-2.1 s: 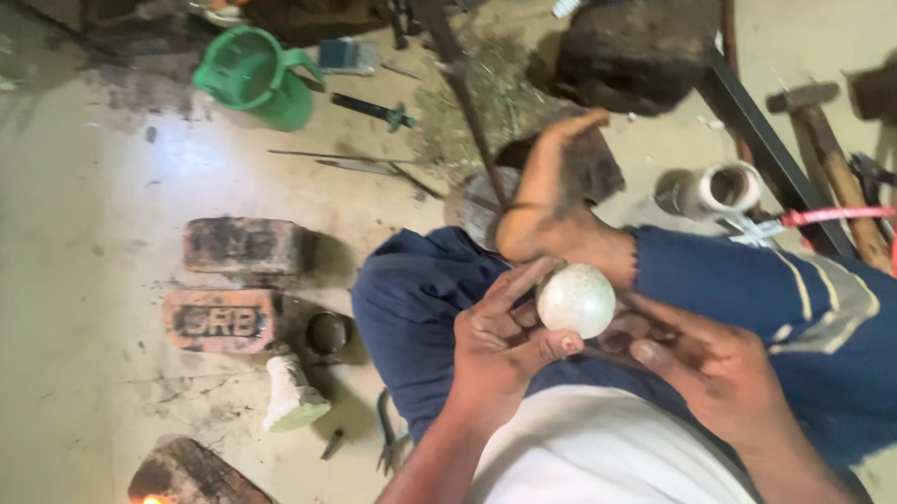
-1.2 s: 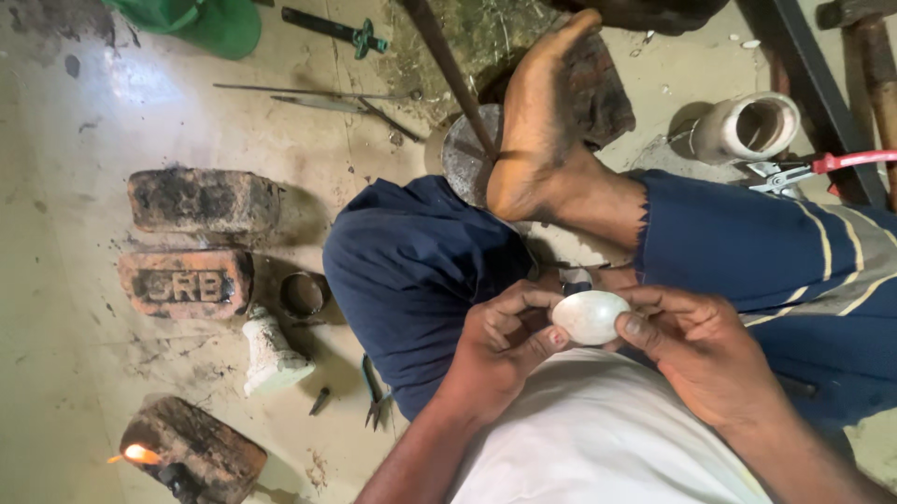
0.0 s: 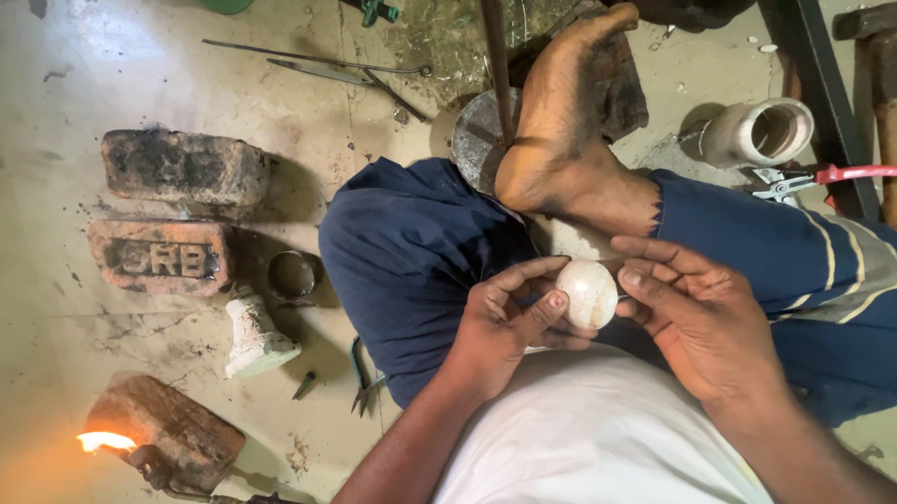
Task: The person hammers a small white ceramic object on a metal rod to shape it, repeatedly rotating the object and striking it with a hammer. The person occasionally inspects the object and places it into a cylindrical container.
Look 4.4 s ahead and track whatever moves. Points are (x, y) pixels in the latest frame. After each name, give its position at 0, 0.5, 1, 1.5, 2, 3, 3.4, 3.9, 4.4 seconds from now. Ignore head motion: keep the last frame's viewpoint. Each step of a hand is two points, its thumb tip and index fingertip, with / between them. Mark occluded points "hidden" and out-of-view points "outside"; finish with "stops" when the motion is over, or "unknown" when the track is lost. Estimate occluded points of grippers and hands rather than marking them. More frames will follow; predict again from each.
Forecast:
small white dome-shaped piece: (586, 295) (574, 291) (578, 289) (585, 289) (581, 302) (582, 301) (580, 309) (580, 302) (581, 313)
left hand: (560, 295)/(569, 264) (562, 307)/(545, 284) (552, 292)/(569, 275) (560, 304)/(565, 296) (554, 305)/(563, 294) (574, 324)/(569, 262) (551, 301)/(562, 287) (549, 312)/(560, 291) (555, 318)/(565, 301)
right hand: (632, 279)/(620, 246) (625, 290)/(616, 248) (630, 283)/(624, 244) (617, 307)/(607, 264) (621, 309)/(602, 265) (618, 320)/(613, 260) (627, 296)/(616, 256) (622, 303)/(608, 274) (618, 307)/(602, 291)

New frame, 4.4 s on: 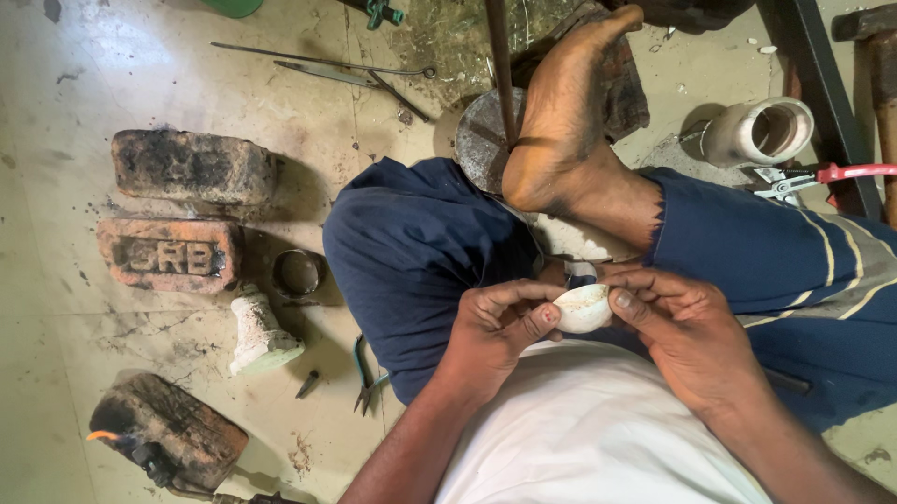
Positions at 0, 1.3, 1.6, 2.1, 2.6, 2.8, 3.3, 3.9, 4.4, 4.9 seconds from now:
small white dome-shaped piece: (583, 308) (805, 121) (790, 125) (781, 124) (774, 124) (765, 126) (776, 123) (771, 122) (777, 127) (782, 128)
left hand: (557, 311)/(567, 296) (407, 255)/(401, 232) (409, 248)/(403, 226) stops
right hand: (619, 302)/(603, 286) (778, 152)/(814, 88) (768, 154)/(794, 98) (757, 150)/(788, 94) (749, 147)/(778, 93) (747, 148)/(780, 97) (748, 148)/(786, 95) (747, 142)/(789, 88) (754, 164)/(800, 84) (781, 166)/(793, 95)

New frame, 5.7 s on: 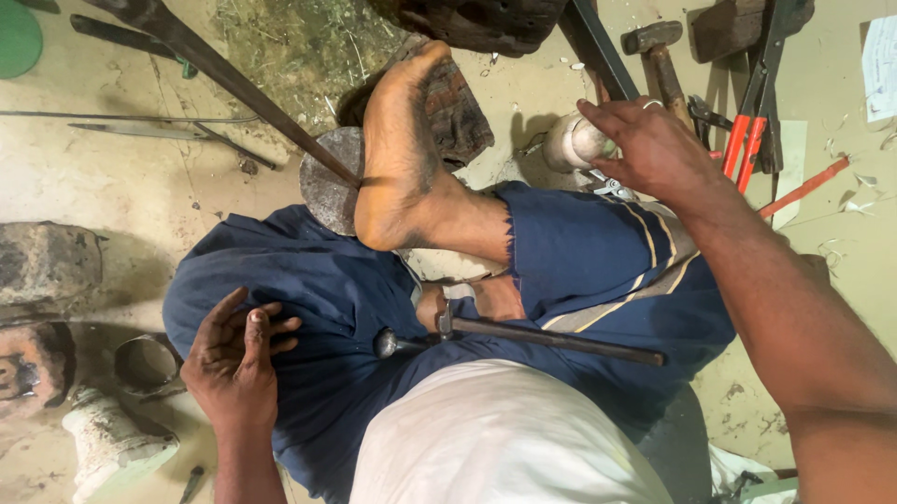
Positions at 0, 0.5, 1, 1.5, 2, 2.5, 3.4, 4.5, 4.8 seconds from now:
small white dome-shaped piece: (591, 139) (590, 141) (599, 138) (599, 138) (596, 140) (613, 224) hidden (502, 306) (585, 356)
white cylindrical container: (570, 144) (570, 144) (570, 144) (570, 144) (572, 145) (598, 247) (464, 274) (397, 277) (441, 279)
left hand: (257, 311)/(245, 290) (257, 312)/(245, 290) (259, 313)/(246, 290) (267, 312)/(252, 291) (269, 314)/(258, 292) (464, 314)/(447, 264) (537, 318)/(442, 208) (420, 293)/(302, 241) (417, 269)/(383, 235)
right hand: (593, 164)/(582, 104) (591, 170)/(592, 93) (601, 181)/(642, 80) (624, 143)/(631, 116) (574, 167)/(600, 103) (617, 202)/(580, 181) (558, 245)/(480, 256) (510, 310)/(499, 312) (574, 360)/(556, 345)

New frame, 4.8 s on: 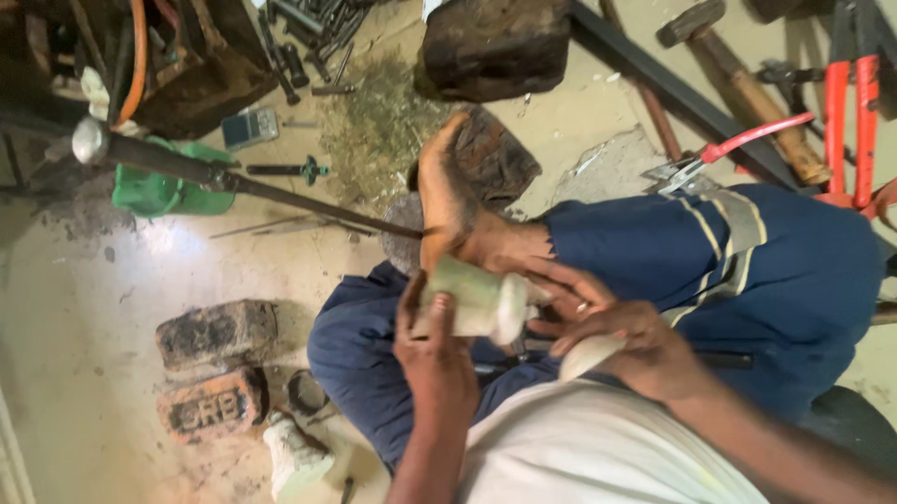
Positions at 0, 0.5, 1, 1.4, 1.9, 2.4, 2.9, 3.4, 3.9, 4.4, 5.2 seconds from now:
small white dome-shaped piece: (590, 356) (587, 288) (593, 144) (586, 151) (525, 338) (458, 369) (488, 341) (483, 348) (476, 350) (341, 357) (65, 176)
white cylindrical container: (469, 302) (514, 303) (587, 118) (592, 111) (570, 137) stops
small dark-handled hammer: (718, 360) (718, 360) (718, 360) (718, 360) (718, 360) (718, 360) (718, 360) (718, 360) (718, 360) (523, 350) outside
left hand: (445, 297)/(424, 274) (512, 329)/(483, 262) (424, 349)/(393, 315) (425, 352)/(403, 326) (500, 357)/(494, 321) (445, 363)/(449, 331) (459, 365)/(467, 336) (452, 370)/(460, 349) (482, 399)/(448, 326) (371, 369)/(332, 319) (103, 230)/(25, 118)
right hand: (582, 360)/(563, 348) (582, 292)/(557, 280) (621, 146)/(589, 137) (609, 151)/(580, 138) (535, 338)/(529, 315) (491, 377)/(478, 370) (532, 340)/(520, 322) (526, 355)/(513, 333) (518, 369)/(513, 353) (520, 363)/(501, 341) (443, 17)/outside

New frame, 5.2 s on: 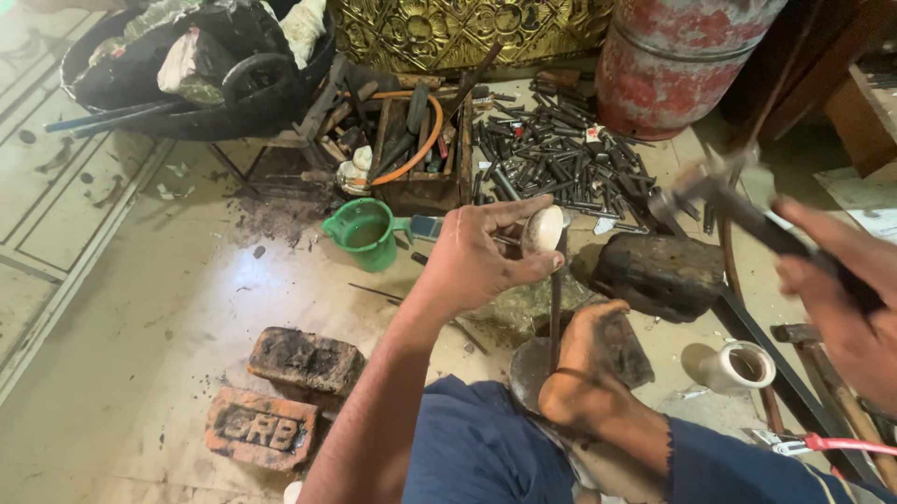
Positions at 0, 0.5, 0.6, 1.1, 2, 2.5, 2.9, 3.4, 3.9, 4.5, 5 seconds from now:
small dark-handled hammer: (764, 231) (638, 180) (659, 147) (662, 138) (622, 195) (645, 189) (650, 157) (620, 194) (617, 202) (613, 200) (614, 194)
left hand: (561, 266)/(547, 197) (553, 258)/(531, 196) (549, 259)/(529, 200) (557, 249)/(538, 211) (545, 268)/(548, 205) (550, 255)/(528, 217) (558, 243)/(544, 233) (548, 271)/(539, 195) (549, 259)/(538, 214) (557, 249)/(540, 212) (552, 260)/(555, 197)
right hand: (790, 264)/(778, 210) (719, 212)/(665, 183) (723, 204)/(680, 168) (717, 195)/(674, 143) (687, 240)/(650, 196) (707, 220)/(667, 183) (709, 208)/(682, 191) (704, 246)/(658, 187) (693, 253)/(645, 207) (709, 263)/(662, 200) (692, 230)/(628, 192)

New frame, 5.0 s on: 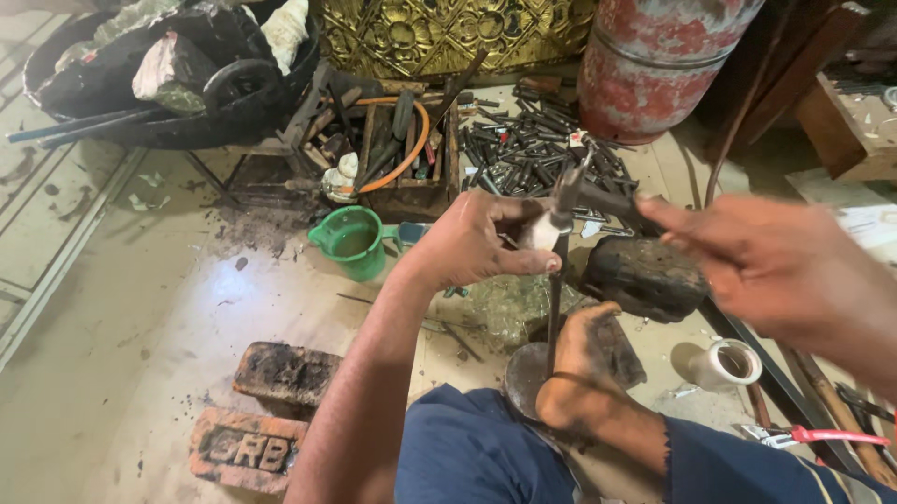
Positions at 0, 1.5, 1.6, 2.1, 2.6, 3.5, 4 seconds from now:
small dark-handled hammer: (617, 207) (658, 149) (612, 211) (611, 212) (619, 208) (649, 166) (645, 162)
left hand: (553, 273)/(551, 210) (552, 268)/(543, 236) (561, 260)/(545, 238) (564, 248)/(539, 244) (546, 284)/(552, 214) (564, 257)/(541, 229) (549, 277)/(548, 217)
right hand: (690, 240)/(627, 204) (692, 232)/(664, 185) (670, 252)/(651, 210) (691, 260)/(651, 204) (695, 263)/(659, 209) (702, 236)/(667, 170) (712, 216)/(688, 189)

